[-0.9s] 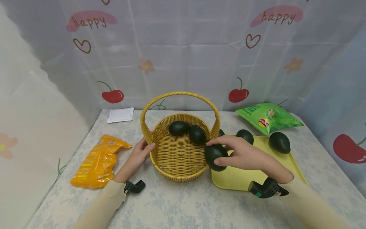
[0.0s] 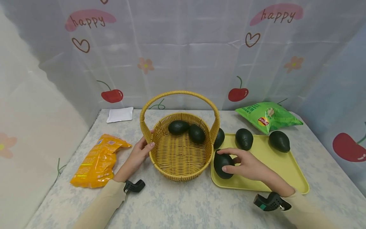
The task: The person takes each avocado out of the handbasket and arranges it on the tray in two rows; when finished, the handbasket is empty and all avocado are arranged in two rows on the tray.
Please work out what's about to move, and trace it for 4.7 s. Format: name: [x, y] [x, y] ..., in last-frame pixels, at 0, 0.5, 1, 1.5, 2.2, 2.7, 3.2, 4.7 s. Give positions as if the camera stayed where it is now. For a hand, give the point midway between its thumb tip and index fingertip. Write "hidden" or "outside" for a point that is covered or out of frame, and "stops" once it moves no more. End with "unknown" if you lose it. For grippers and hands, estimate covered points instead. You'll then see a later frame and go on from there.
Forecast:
dark green avocado: [224, 165] [220, 170] stops
right hand: [222, 161] [217, 164] [220, 162] [223, 158] [205, 143] [186, 135] [177, 125] [169, 130]

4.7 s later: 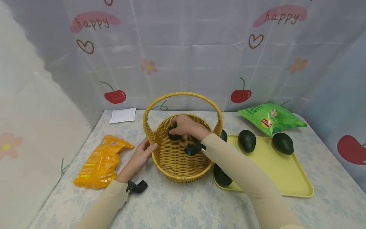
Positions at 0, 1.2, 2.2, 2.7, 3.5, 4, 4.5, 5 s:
dark green avocado: [176, 132] [171, 142] [178, 144] [191, 149] [226, 159] [249, 159] [256, 169] [256, 174]
right hand: [171, 131] [165, 143] [172, 145] [185, 152] [221, 161] [244, 159] [253, 166] [253, 171]

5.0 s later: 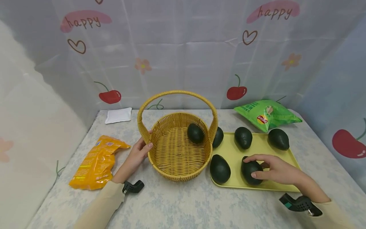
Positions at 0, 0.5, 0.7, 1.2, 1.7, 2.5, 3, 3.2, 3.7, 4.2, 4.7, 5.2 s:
right hand: [249, 168] [251, 166] [251, 165] [248, 165] [250, 166] [249, 166] [249, 164] [250, 164] [251, 157] [224, 153] [185, 149] [178, 135]

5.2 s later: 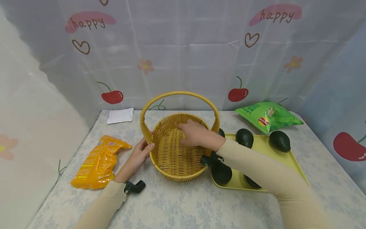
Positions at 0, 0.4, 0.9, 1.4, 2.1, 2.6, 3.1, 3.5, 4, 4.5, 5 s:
dark green avocado: [197, 134] [197, 135] [197, 135] [195, 135] [194, 136] [200, 143] [227, 154] [263, 160] [290, 168] [296, 175] [300, 175]
right hand: [180, 135] [184, 132] [187, 136] [187, 136] [186, 137] [193, 145] [221, 155] [258, 159] [284, 164] [289, 170] [293, 169]

